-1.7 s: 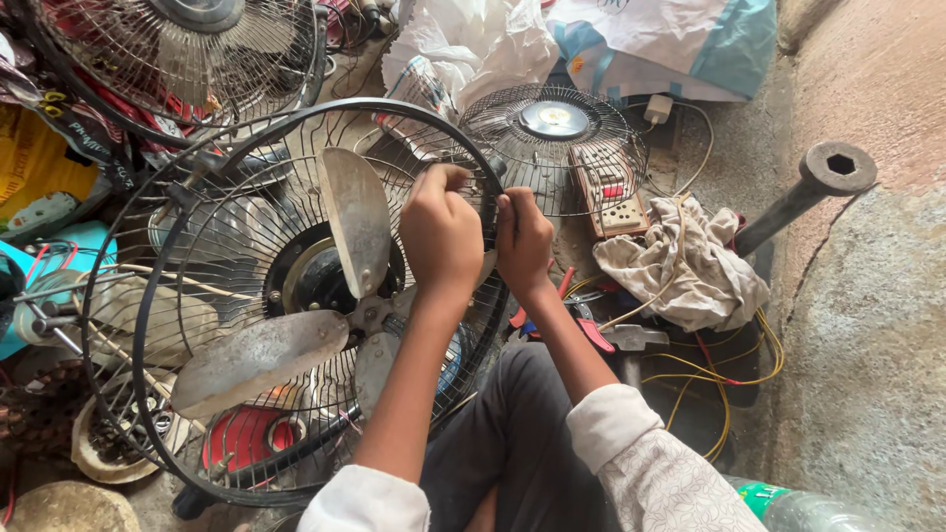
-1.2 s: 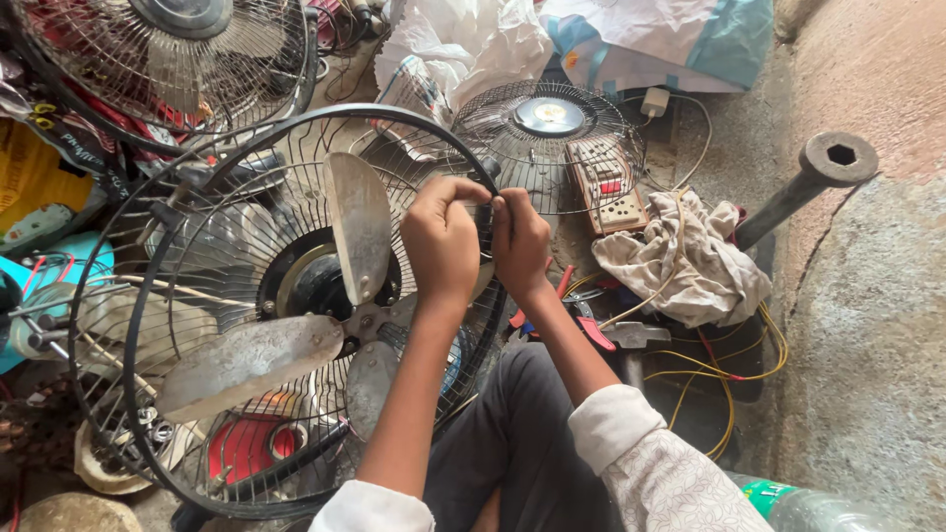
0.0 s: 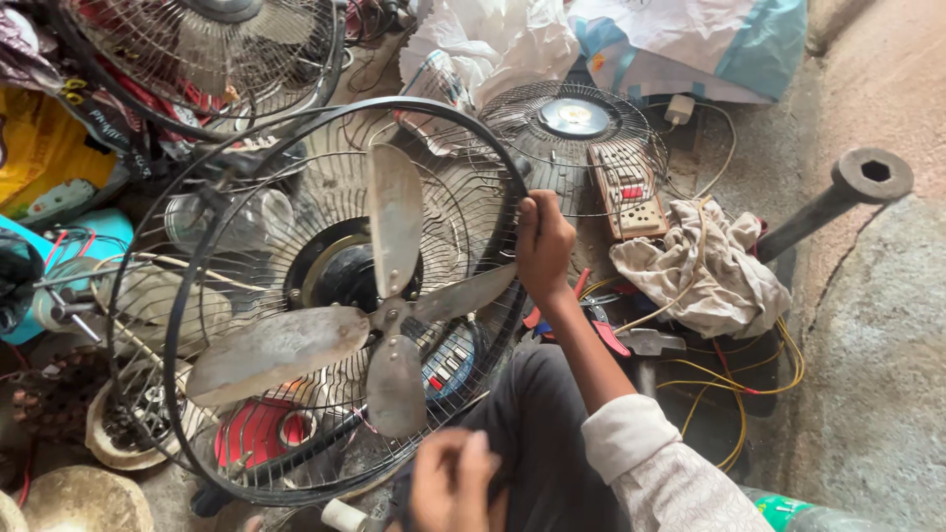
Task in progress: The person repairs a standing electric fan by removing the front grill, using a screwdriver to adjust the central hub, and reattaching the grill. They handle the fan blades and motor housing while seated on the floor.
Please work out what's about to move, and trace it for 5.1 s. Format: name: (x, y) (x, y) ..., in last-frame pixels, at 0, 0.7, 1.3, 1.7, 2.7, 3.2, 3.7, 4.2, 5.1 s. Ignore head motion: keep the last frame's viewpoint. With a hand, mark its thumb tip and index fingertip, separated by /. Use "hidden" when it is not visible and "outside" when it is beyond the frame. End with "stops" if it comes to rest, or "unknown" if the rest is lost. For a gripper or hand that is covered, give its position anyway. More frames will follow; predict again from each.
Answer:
black wire-cage fan with four metal blades: (337, 300) (358, 301) (370, 298) (375, 303) (394, 247) (395, 253) (386, 244) (388, 266) (385, 272)
left hand: (505, 424)/(484, 399) (421, 462)/(324, 427) (364, 388)/(357, 399) (365, 390)/(343, 388) (399, 401)/(409, 390) (348, 427)/(364, 418) (240, 488)/(234, 487) (208, 494)/(191, 490) (230, 457)/(196, 439)
right hand: (528, 196)/(527, 198) (529, 197)/(524, 203) (512, 205)/(514, 198) (520, 213)/(517, 202) (465, 288)/(468, 287) (466, 303)/(464, 297) (462, 301)/(460, 296) (472, 313)/(470, 303) (480, 309)/(474, 311)

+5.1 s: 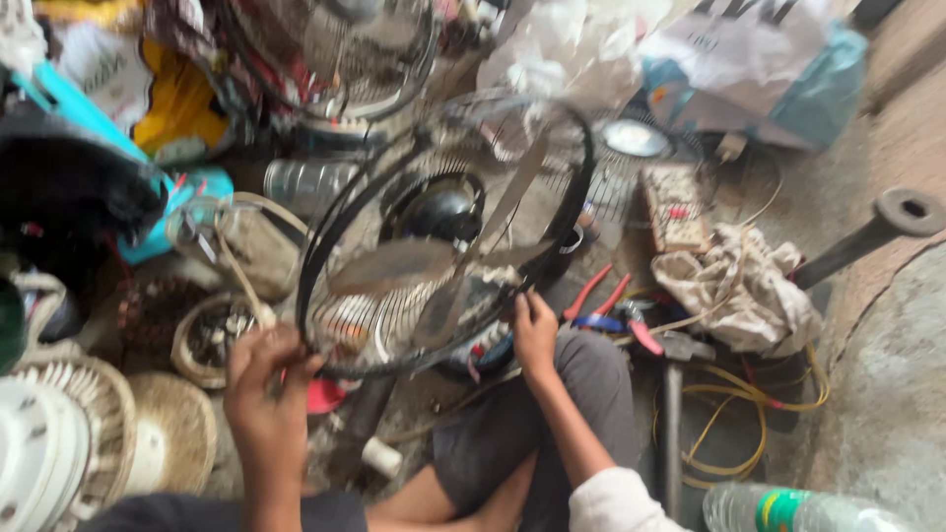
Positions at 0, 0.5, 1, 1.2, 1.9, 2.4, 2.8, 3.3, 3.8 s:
black wire-cage fan with four metal blades: (446, 239) (455, 223) (448, 240) (450, 251) (460, 271) (450, 276) (448, 281) (443, 280) (444, 272)
left hand: (315, 357)/(293, 334) (333, 355)/(309, 327) (317, 342)/(308, 341) (323, 346)/(313, 346) (322, 350)/(294, 330) (270, 255)/(264, 252) (287, 216)/(281, 203) (309, 160)/(300, 170) (345, 112)/(339, 120)
right hand: (518, 295)/(511, 297) (515, 294)/(510, 296) (494, 313)/(504, 313) (559, 233)/(566, 224) (538, 116)/(520, 91) (517, 117)/(510, 103) (516, 113)/(513, 107) (482, 104)/(493, 106) (487, 115)/(468, 90)

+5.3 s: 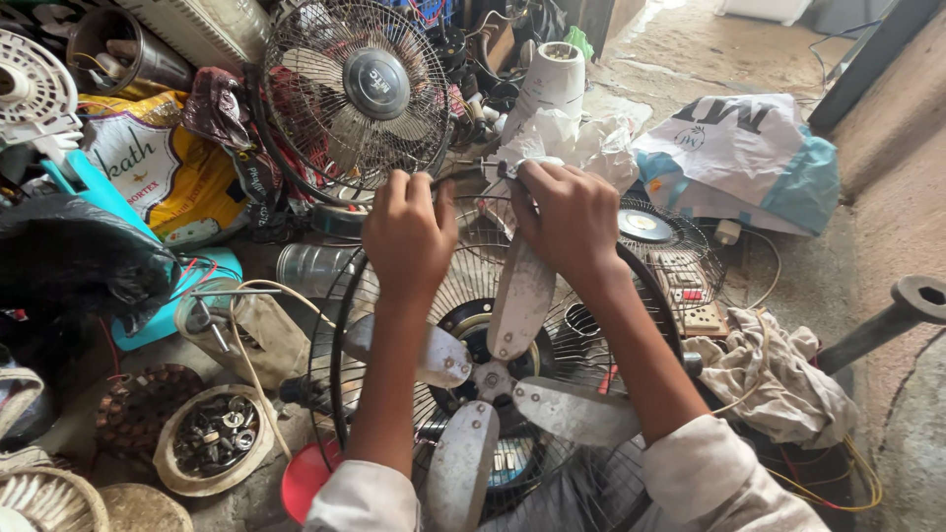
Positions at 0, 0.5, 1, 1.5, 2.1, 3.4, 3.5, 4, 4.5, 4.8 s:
black wire-cage fan with four metal blades: (492, 369) (494, 367) (497, 368) (497, 369) (498, 377) (474, 365) (481, 371) (473, 359) (508, 379) (498, 368)
left hand: (446, 190)/(429, 191) (423, 207)/(439, 185) (401, 213)/(426, 188) (367, 237)/(383, 212) (310, 368)/(303, 334) (382, 499)/(322, 491) (388, 497)/(329, 489) (364, 512)/(328, 504) (464, 219)/(438, 170) (486, 201)/(481, 183)
right hand: (513, 189)/(525, 184) (525, 198)/(515, 187) (525, 201)/(515, 188) (520, 198)/(511, 188) (509, 194)/(499, 182) (513, 188)/(495, 176) (508, 199)/(493, 189) (536, 390)/(520, 359) outside outside

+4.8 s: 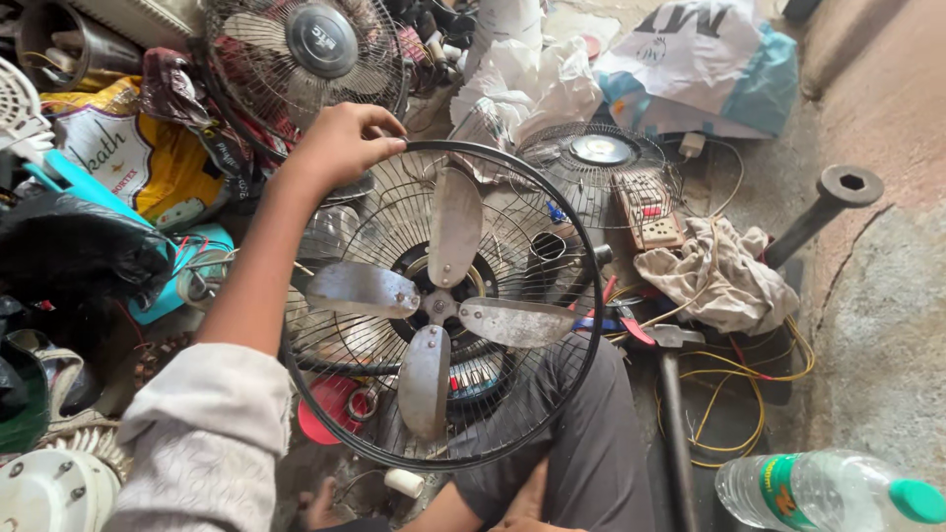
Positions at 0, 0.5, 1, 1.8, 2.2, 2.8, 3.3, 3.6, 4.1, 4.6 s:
black wire-cage fan with four metal blades: (440, 303) (428, 298) (432, 296) (432, 273) (431, 276) (423, 270) (422, 273) (421, 271) (425, 278) (424, 283)
yellow screwdriver: hidden (558, 272) (461, 119) (462, 127) (461, 127) (450, 118) (454, 136) (452, 132) (453, 128) (455, 139)
left hand: (402, 145)/(398, 128) (389, 153)/(381, 151) (396, 165)/(396, 152) (392, 163)/(387, 147) (394, 165)/(387, 149) (395, 169)/(385, 152) (396, 165)/(387, 147) (394, 167)/(384, 149) (395, 169)/(388, 153) (396, 170)/(390, 155)
right hand: outside/(476, 498) (554, 299)/(550, 241) (485, 124)/(480, 110) (483, 123)/(477, 110) (481, 122)/(467, 111) (463, 125)/(443, 107) (462, 142)/(458, 134) (459, 135)/(461, 137) (456, 143)/(452, 129) (464, 144)/(463, 143)

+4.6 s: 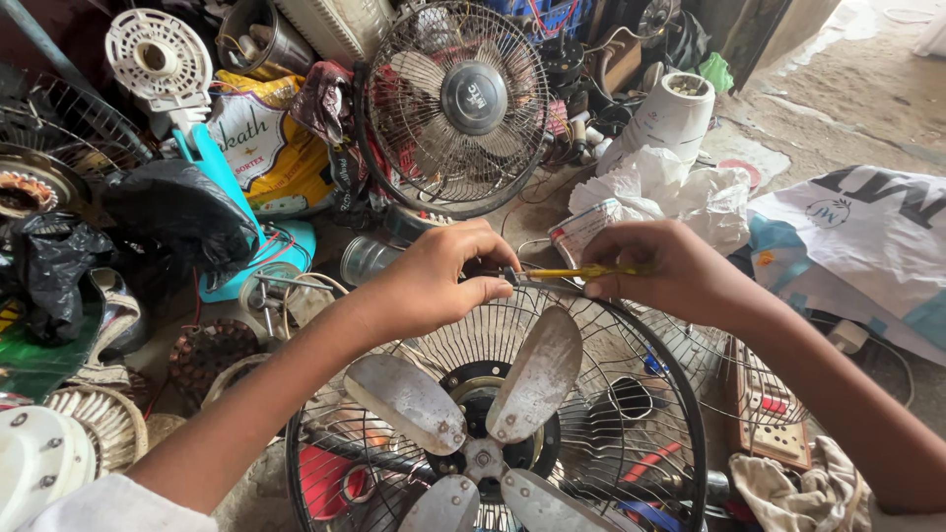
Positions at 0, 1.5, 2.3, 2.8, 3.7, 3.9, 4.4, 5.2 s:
right hand: (598, 284)/(596, 278) (592, 298)/(581, 278) (592, 296)/(596, 268) (594, 298)/(596, 275) (596, 285)/(595, 281) (590, 302)/(592, 275) (597, 301)/(604, 272) (605, 279)/(593, 245)

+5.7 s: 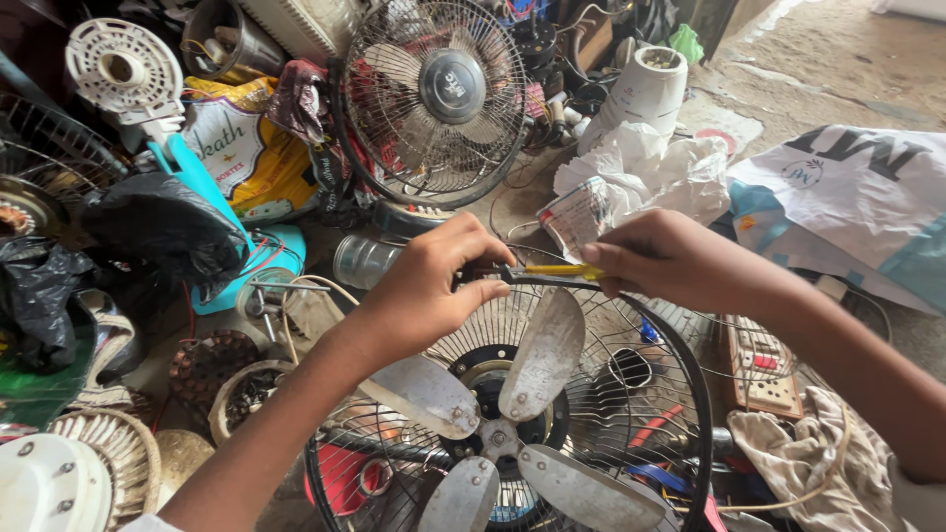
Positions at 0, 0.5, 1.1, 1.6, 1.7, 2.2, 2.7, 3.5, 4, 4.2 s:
yellow screwdriver: (582, 272) (580, 270) (583, 265) (587, 269) (585, 269) (586, 267) outside hidden hidden hidden
left hand: (505, 293)/(504, 261) (506, 294)/(505, 261) (508, 291)/(505, 260) (508, 290)/(508, 257) (508, 290)/(507, 257) (506, 290)/(505, 258) (451, 285)/(456, 256) (438, 264)/(438, 248) (423, 257)/(445, 238) (424, 248)/(448, 231)
right hand: (587, 266)/(603, 282) (592, 269)/(603, 271) (594, 272)/(601, 267) (592, 273)/(593, 267) (592, 279)/(591, 263) (593, 274)/(580, 249) (699, 509)/(672, 480) (540, 263)/(539, 245) (538, 250)/(543, 239) (540, 244)/(541, 235)

